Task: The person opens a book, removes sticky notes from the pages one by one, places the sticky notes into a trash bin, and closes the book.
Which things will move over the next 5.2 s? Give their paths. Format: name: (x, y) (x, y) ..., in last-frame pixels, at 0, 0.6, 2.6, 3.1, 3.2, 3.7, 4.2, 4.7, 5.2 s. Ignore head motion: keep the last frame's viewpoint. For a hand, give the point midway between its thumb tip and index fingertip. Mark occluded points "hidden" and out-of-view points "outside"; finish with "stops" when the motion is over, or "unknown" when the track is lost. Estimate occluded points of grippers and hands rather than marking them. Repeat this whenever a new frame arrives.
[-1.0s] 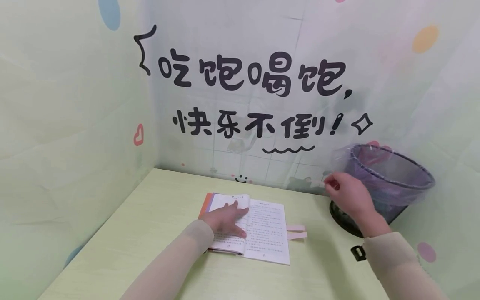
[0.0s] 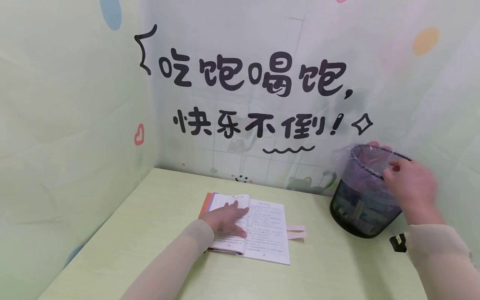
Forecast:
right hand: (383, 167) (310, 189) unknown

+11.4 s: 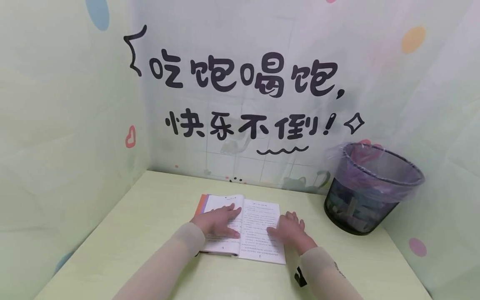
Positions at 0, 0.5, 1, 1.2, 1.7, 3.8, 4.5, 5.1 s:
right hand: (269, 224) (266, 208) (270, 218) (269, 219) (269, 222) (224, 225) (223, 226) (248, 218)

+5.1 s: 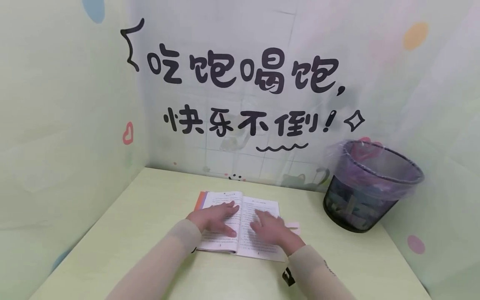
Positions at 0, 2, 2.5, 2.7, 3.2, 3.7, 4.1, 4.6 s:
right hand: (247, 215) (234, 226) (231, 224) (226, 226) (223, 226) (225, 227) (252, 218) (254, 223)

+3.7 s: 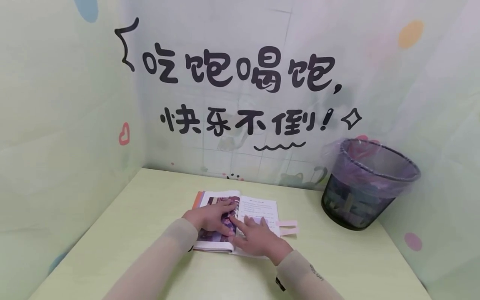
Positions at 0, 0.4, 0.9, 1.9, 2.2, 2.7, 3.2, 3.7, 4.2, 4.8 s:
purple square sticky note: (257, 224) (257, 224) (255, 228) (258, 227) (278, 207) (345, 154) (377, 166) hidden hidden hidden
right hand: (223, 227) (250, 217) (252, 222) (261, 227) (281, 208) (349, 160) (394, 160) (358, 155) (309, 181) (285, 218)

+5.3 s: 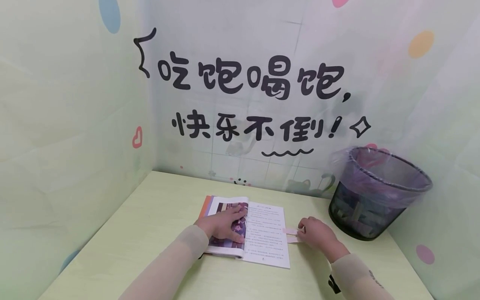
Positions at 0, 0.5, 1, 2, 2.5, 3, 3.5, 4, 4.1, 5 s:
pink sticky note strip: (293, 232) (294, 232) (303, 217) (389, 159) hidden hidden hidden hidden hidden hidden
right hand: (293, 231) (296, 233) (306, 220) (391, 167) (358, 168) (314, 189) (289, 214) (274, 228) (274, 226) unknown

